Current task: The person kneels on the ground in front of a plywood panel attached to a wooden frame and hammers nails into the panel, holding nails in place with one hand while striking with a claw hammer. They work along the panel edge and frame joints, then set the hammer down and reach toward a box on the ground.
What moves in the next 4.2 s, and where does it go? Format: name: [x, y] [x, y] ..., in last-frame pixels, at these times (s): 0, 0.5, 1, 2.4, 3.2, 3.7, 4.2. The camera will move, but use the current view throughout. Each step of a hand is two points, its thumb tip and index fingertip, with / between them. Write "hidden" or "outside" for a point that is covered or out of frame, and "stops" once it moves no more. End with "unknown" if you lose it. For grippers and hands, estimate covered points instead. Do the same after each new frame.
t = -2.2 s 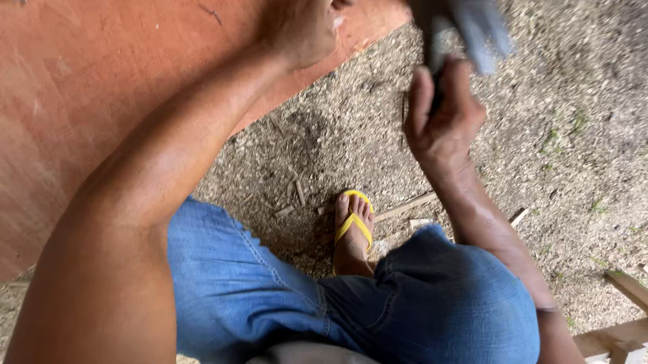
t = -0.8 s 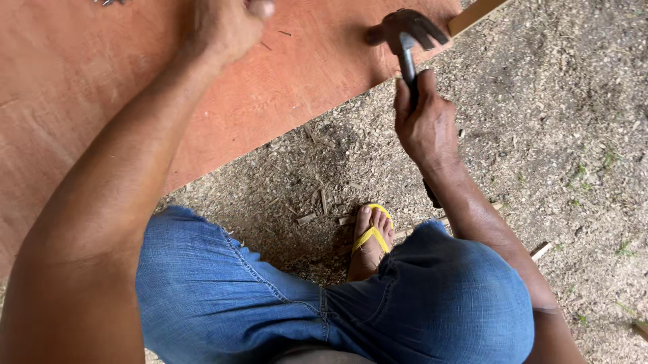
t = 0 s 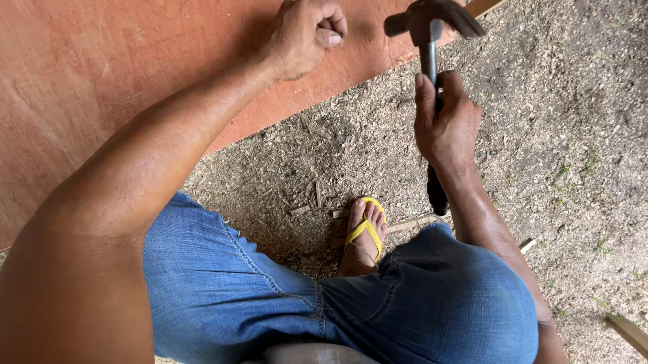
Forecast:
claw hammer: [432, 91] [423, 98] [413, 105] [458, 102] [434, 103] [393, 87] [392, 76]
left hand: [338, 37]/[337, 38] [351, 58]/[346, 63] [360, 65]/[335, 67] [303, 76]/[315, 26] [310, 78]/[316, 28] [314, 75]/[305, 41] [245, 25]/[252, 28]
right hand: [421, 80]/[428, 92] [411, 99]/[420, 102] [403, 109]/[415, 111] [427, 98]/[435, 107] [406, 93]/[419, 104] [382, 86]/[397, 88] [381, 71]/[397, 83]

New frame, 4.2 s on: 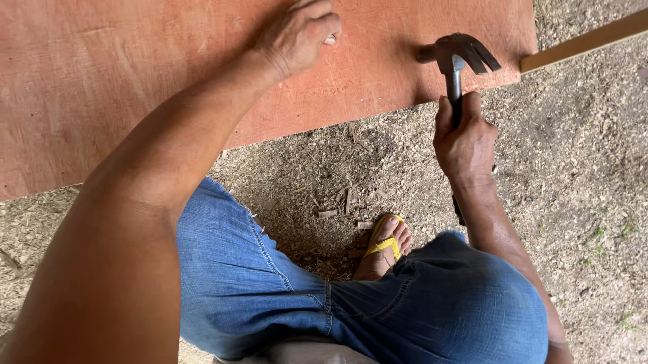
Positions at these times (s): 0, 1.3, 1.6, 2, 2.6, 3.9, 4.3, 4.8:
claw hammer: [456, 106] [417, 96] [383, 30] [404, 50] [397, 46] stops
left hand: [326, 35]/[332, 38] [311, 18]/[313, 27] [312, 23]/[317, 30] [310, 27]/[304, 36] [339, 53]/[330, 57] [331, 48]/[318, 58] stops
right hand: [446, 100]/[458, 113] [406, 90]/[419, 100] [372, 35]/[390, 25] [365, 50]/[373, 33] [359, 94]/[345, 86] [337, 112]/[314, 123] [319, 87]/[288, 95] [315, 99]/[291, 98]

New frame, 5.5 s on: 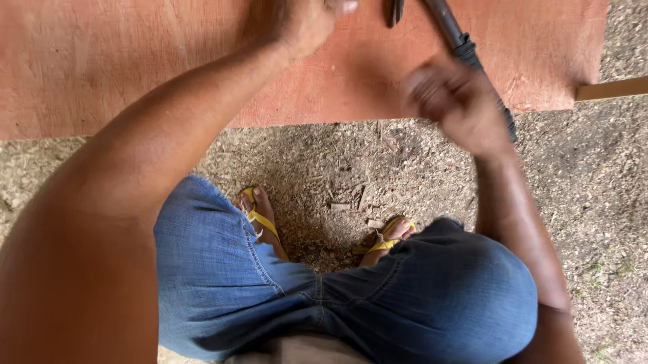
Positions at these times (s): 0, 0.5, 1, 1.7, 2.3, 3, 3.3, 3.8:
claw hammer: [458, 42] [476, 42] [431, 79] [457, 73] [427, 79] [447, 68] [442, 80] [469, 74]
left hand: outside/[346, 3] [345, 32]/[345, 32] [343, 38]/[345, 36] [344, 38]/[347, 39] [331, 27]/[347, 13] [328, 36]/[349, 4] [327, 33]/[347, 2] [332, 29]/outside
right hand: [408, 108]/[408, 105] [472, 45]/[487, 51] [421, 75]/[436, 90] [438, 70]/[450, 88] [419, 76]/[435, 94] [436, 73]/[443, 87] [431, 82]/[441, 96] [451, 72]/[455, 88]

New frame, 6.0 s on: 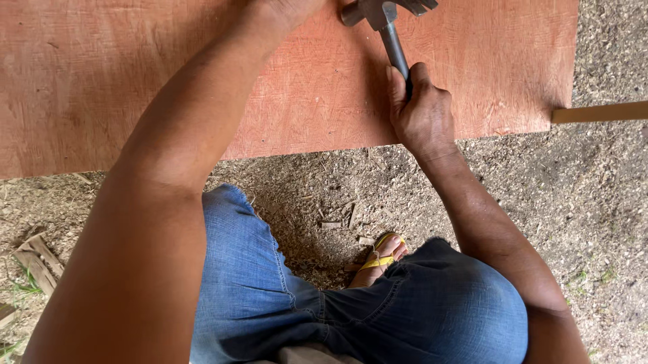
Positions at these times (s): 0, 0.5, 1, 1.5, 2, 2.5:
claw hammer: [405, 77] [408, 72] [443, 51] [409, 57] [424, 51] [435, 38]
right hand: [392, 72]/[409, 86] [397, 65]/[410, 88] [409, 51]/[440, 62] [407, 62]/[415, 67] [419, 44]/[429, 56] [429, 34]/[445, 12]

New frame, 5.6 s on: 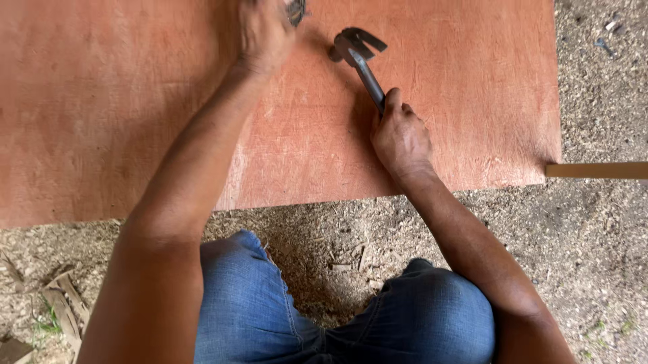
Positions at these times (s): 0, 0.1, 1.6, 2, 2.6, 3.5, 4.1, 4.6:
claw hammer: [379, 99] [379, 100] [382, 101] [391, 99] [395, 98] [424, 59] [407, 59] [415, 52]
round bunch of nails: [294, 10] [300, 5] [293, 17] [272, 16] stops
left hand: [282, 1]/outside [288, 2]/outside [292, 21]/[295, 9] [329, 17]/[329, 16] unknown
right hand: [377, 110]/[392, 108] [378, 111]/[392, 108] [379, 108]/[393, 105] [380, 103]/[394, 110] [379, 101]/[397, 108] [411, 63]/[425, 70] [405, 61]/[412, 66] [407, 53]/[415, 58]

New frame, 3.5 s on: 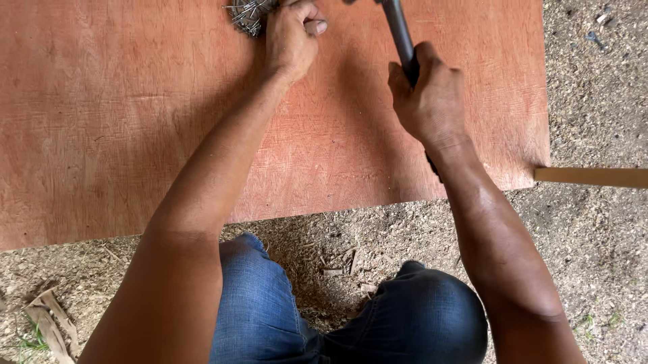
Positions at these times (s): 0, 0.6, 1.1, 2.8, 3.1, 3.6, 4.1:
claw hammer: [409, 63] [391, 64] [399, 57] [405, 112] [449, 167] [499, 181] [551, 302]
round bunch of nails: [251, 14] [251, 14] [251, 14] hidden [317, 26] [413, 111] [436, 224]
left hand: [317, 25]/[322, 27] [322, 27]/[325, 29] [314, 28]/[321, 15] [307, 18]/outside [346, 47]/[348, 26] [451, 130]/[450, 92] [492, 248]/[478, 221]
right hand: [396, 68]/[411, 75] [388, 66]/[396, 71] [390, 58]/[399, 64] [411, 129]/[419, 124] [458, 179]/[463, 178] [508, 188]/[503, 185] [547, 305]/[542, 304]

